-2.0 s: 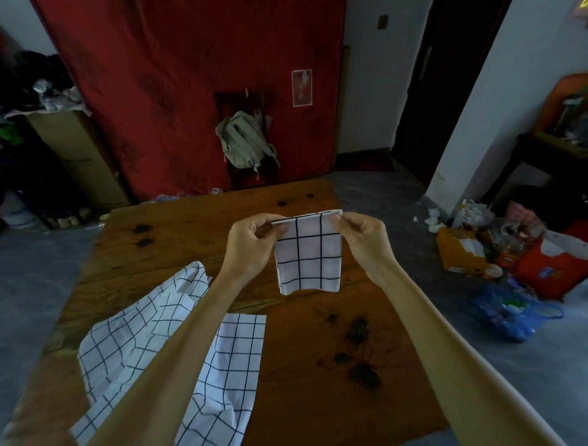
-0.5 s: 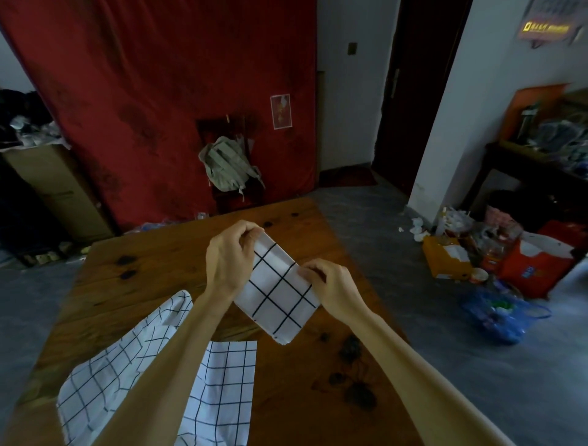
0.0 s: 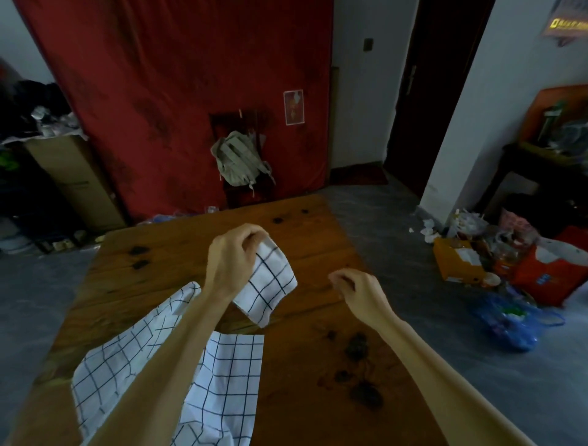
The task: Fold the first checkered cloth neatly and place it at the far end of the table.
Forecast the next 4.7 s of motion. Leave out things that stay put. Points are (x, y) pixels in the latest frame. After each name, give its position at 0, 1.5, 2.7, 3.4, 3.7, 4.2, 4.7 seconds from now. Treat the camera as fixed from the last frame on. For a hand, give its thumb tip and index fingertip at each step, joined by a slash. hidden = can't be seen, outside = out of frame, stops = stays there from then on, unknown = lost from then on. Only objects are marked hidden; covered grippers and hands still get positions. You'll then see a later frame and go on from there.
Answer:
white checkered cloth: (266, 283) (279, 310) outside outside (546, 217) (437, 184) (376, 148)
left hand: (260, 234)/(265, 234) (283, 262)/(288, 264) outside outside/(585, 267) (528, 210)/(518, 206) (427, 178)/(422, 174) (371, 142)/(366, 140)
right hand: (333, 280)/(327, 275) (328, 300)/(331, 278) outside outside (556, 221)/(557, 218) (444, 182)/(442, 179) (382, 139)/(378, 138)

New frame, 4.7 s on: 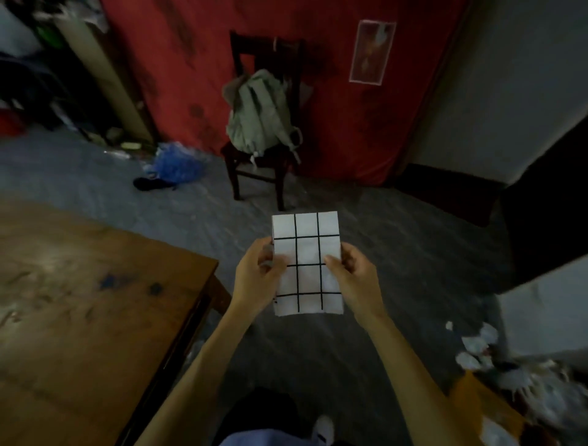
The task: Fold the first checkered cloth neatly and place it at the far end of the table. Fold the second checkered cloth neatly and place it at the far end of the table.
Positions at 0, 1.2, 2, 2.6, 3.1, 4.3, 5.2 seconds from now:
white checkered cloth: (308, 264) (157, 139) (102, 245) (111, 273) (107, 274) stops
left hand: (287, 255)/(282, 241) (137, 127)/(120, 127) (95, 252)/(77, 267) (109, 275)/(109, 292) (43, 266)/(51, 287) unknown
right hand: (325, 257)/(327, 244) (158, 114)/(148, 107) (80, 224)/(66, 234) (75, 266)/(66, 279) (12, 269)/(4, 288) unknown

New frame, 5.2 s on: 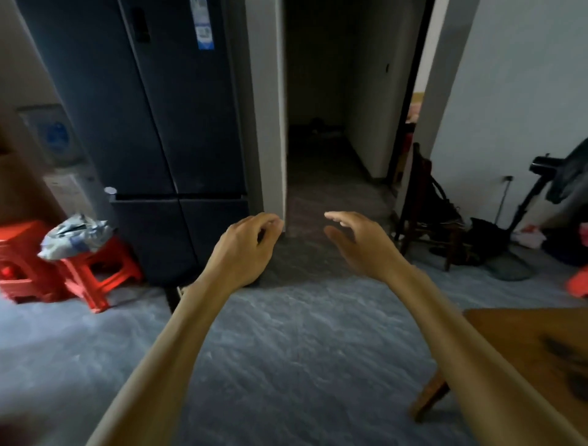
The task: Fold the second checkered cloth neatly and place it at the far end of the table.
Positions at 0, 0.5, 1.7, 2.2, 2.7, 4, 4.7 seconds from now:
left hand: (280, 223)/(283, 221) (331, 166)/(331, 172) (501, 167)/(506, 173) (571, 204)/(581, 208) outside outside outside
right hand: (327, 226)/(325, 211) (357, 183)/(361, 179) (509, 179)/(519, 179) (584, 218)/outside outside outside outside

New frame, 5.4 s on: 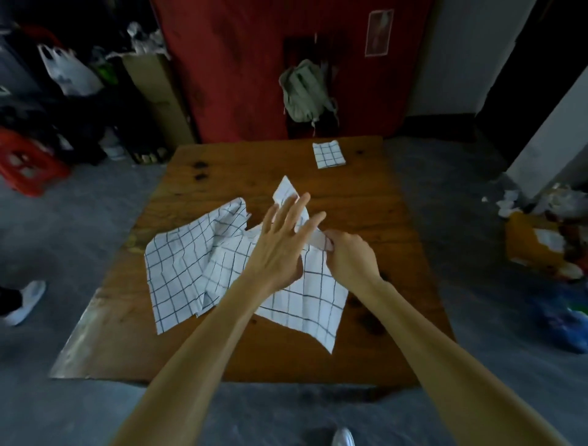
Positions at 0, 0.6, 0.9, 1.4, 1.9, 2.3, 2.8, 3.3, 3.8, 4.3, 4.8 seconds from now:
white checkered cloth: (299, 280) (309, 239) (302, 185) (324, 152) (324, 217) (306, 276) (309, 299) (312, 292) stops
left hand: (281, 242)/(317, 210) (279, 163)/(294, 157) (267, 102)/(277, 98) (280, 146)/(285, 140) (280, 252)/(292, 248) (267, 317)/(276, 310) (267, 289)/(264, 290) (273, 256)/(272, 240) (299, 286)/(293, 271) (299, 290)/(291, 274) (295, 291)/(287, 274)
right hand: (332, 248)/(321, 242) (354, 171)/(348, 169) (357, 103)/(348, 107) (362, 142)/(359, 128) (364, 250)/(355, 244) (349, 310)/(345, 315) (346, 287)/(350, 295) (339, 254)/(339, 260) (314, 282)/(315, 265) (321, 290)/(328, 274) (322, 288)/(329, 274)

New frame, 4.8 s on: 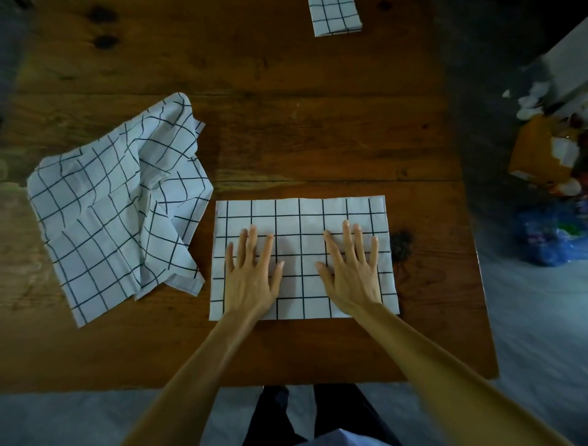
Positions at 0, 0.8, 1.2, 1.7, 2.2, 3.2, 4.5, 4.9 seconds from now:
left hand: (281, 262)/(267, 233) (279, 276)/(268, 243) (265, 274)/(252, 243) (326, 280)/(317, 249) (259, 280)/(239, 246) (299, 277)/(286, 244) (284, 323)/(279, 309) (281, 321)/(279, 317)
right hand: (319, 258)/(329, 232) (329, 272)/(334, 244) (329, 272)/(336, 244) (332, 275)/(335, 243) (328, 272)/(335, 243) (308, 269)/(306, 240) (323, 288)/(324, 261) (314, 317)/(311, 292)

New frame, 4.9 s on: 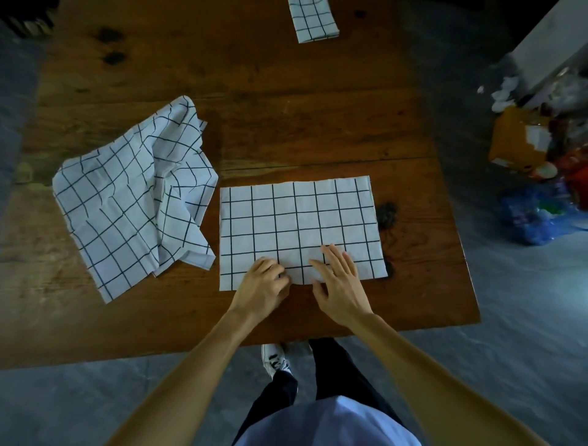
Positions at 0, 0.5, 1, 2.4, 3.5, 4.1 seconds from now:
white checkered cloth: (300, 233) (299, 232) (297, 218) (356, 223) (371, 204) (385, 194)
left hand: (286, 286)/(284, 283) (293, 285)/(290, 272) (302, 253)/(297, 244) (329, 198)/(326, 170) (355, 193)/(344, 208) (330, 202)/(319, 214)
right hand: (315, 279)/(311, 260) (312, 276)/(309, 259) (327, 237)/(313, 223) (407, 180)/(388, 166) (447, 123)/(437, 115) (476, 110)/(463, 103)

